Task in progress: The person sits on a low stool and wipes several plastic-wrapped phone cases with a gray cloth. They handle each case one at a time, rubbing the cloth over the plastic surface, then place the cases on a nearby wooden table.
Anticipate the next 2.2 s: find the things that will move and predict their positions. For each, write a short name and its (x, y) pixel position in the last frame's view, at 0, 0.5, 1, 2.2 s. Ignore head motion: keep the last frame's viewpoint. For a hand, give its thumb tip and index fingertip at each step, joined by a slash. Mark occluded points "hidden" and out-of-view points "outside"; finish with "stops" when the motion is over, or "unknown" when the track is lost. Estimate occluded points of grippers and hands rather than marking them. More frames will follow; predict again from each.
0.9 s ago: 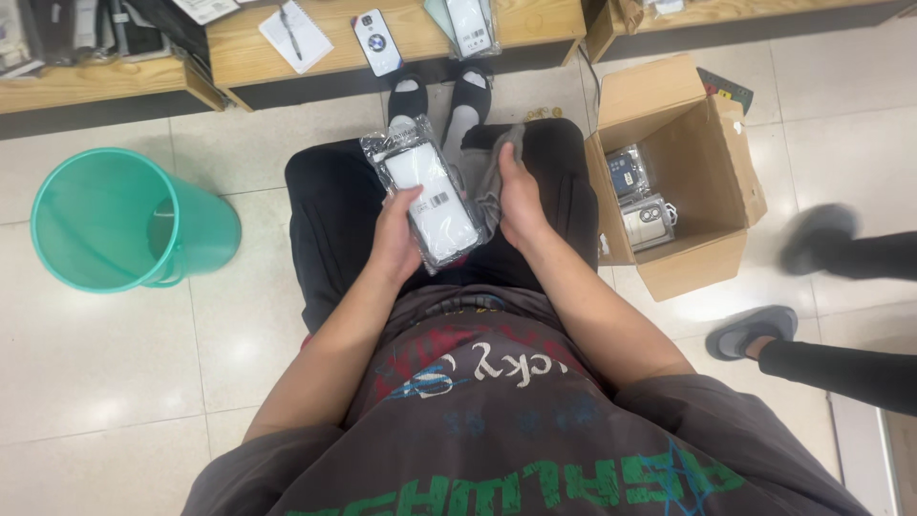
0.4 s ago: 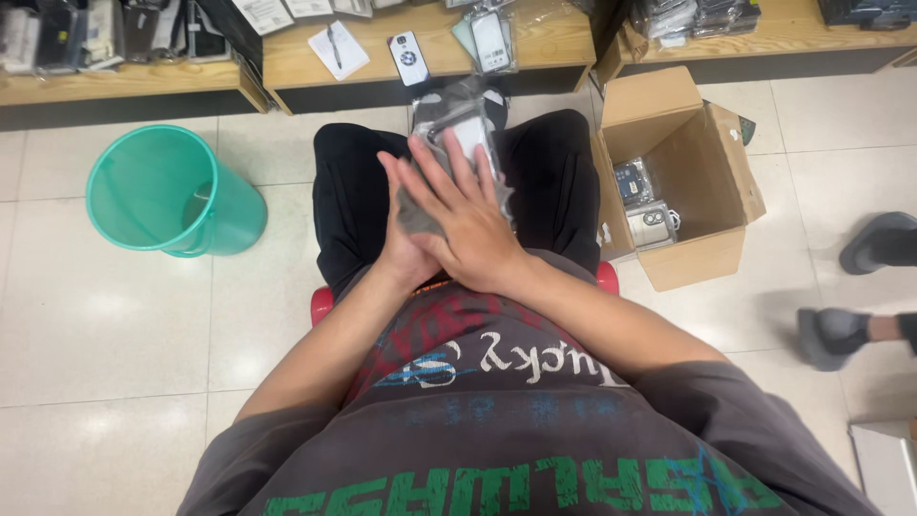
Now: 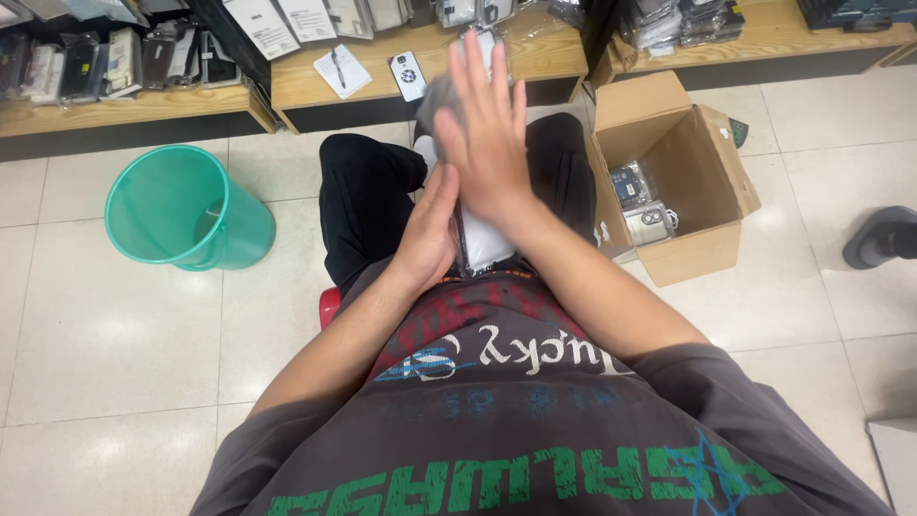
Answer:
plastic-wrapped white phone case: (480, 215) (455, 183) (465, 200) (456, 174)
gray cloth: (444, 112) (526, 76) (486, 95) (534, 152)
left hand: (452, 176)/(467, 148) (444, 198)/(438, 115) (457, 211)/(453, 151) (449, 181)/(448, 161)
right hand: (450, 114)/(457, 52) (531, 119)/(528, 38) (502, 91)/(479, 102) (593, 113)/(549, 109)

